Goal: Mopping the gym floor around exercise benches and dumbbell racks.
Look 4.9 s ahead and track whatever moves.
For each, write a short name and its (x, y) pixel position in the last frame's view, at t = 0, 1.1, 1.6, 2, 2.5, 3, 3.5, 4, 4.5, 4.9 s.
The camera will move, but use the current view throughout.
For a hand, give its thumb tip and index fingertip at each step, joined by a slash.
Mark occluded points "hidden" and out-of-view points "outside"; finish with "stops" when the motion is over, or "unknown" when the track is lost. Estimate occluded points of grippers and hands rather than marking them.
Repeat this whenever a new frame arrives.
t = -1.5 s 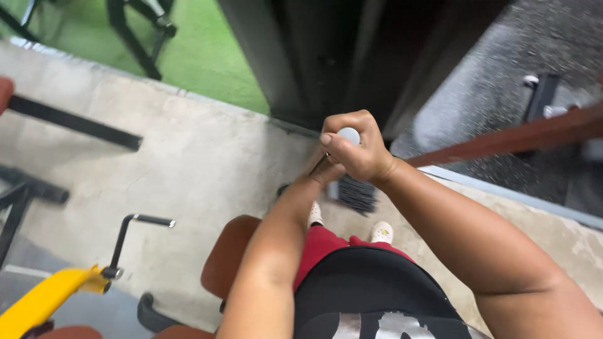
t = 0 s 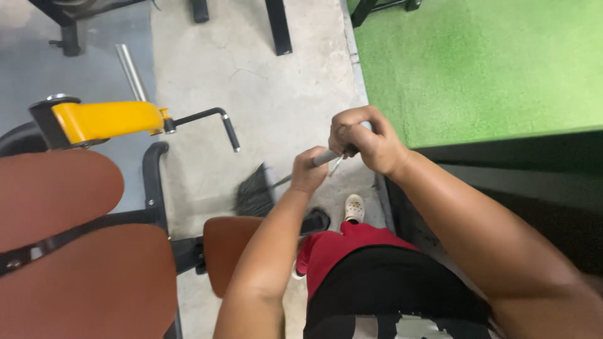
broom with gray handle and dark bristles: (318, 161) (308, 114) (305, 145) (340, 87) (354, 46) (295, 117) (345, 105) (328, 94) (198, 156) (212, 209)
left hand: (327, 155)/(331, 152) (321, 105)/(326, 98) (314, 144)/(319, 140) (369, 83)/(377, 82) (384, 56)/(373, 61) (307, 120)/(304, 128) (366, 106)/(359, 112) (367, 100)/(355, 95) (238, 149)/(234, 157) (227, 206)/(225, 205)
right hand: (344, 131)/(350, 148) outside/(309, 30) (320, 115)/(328, 135) (343, 85)/(348, 93) outside (336, 54)/(336, 74) (337, 57)/(342, 77) outside/(269, 2) (166, 62)/(192, 100) (222, 198)/(224, 213)

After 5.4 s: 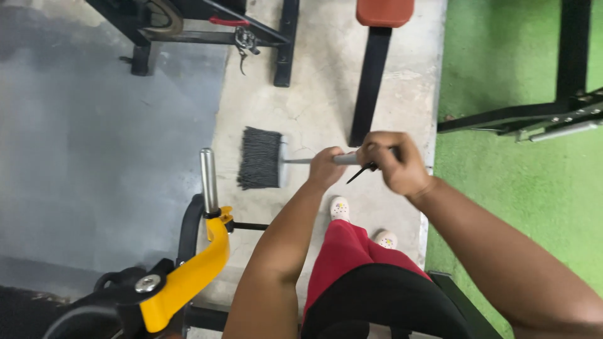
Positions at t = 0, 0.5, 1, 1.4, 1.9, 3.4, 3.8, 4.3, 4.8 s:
broom with gray handle and dark bristles: (341, 159) (450, 119) outside (518, 146) (171, 70) (367, 123) (472, 145) (500, 150) (161, 160)
left hand: (351, 157)/(342, 161) (488, 131)/(483, 114) outside (554, 134)/(479, 152) (207, 69)/(200, 78) (380, 134)/(364, 132) (488, 148)/(475, 150) (522, 153)/(487, 162) (224, 133)/(220, 136)
right hand: (372, 149)/(368, 163) (502, 95)/(494, 110) unknown

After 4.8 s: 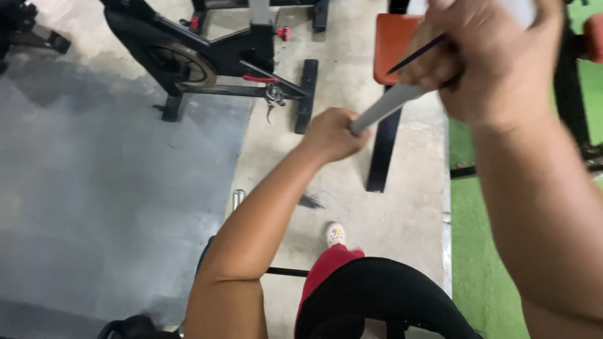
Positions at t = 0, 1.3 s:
broom with gray handle and dark bristles: (361, 124) (320, 134)
left hand: (370, 130)/(362, 136) (324, 148)/(323, 150)
right hand: (448, 2)/(443, 35) (349, 58)/(358, 80)

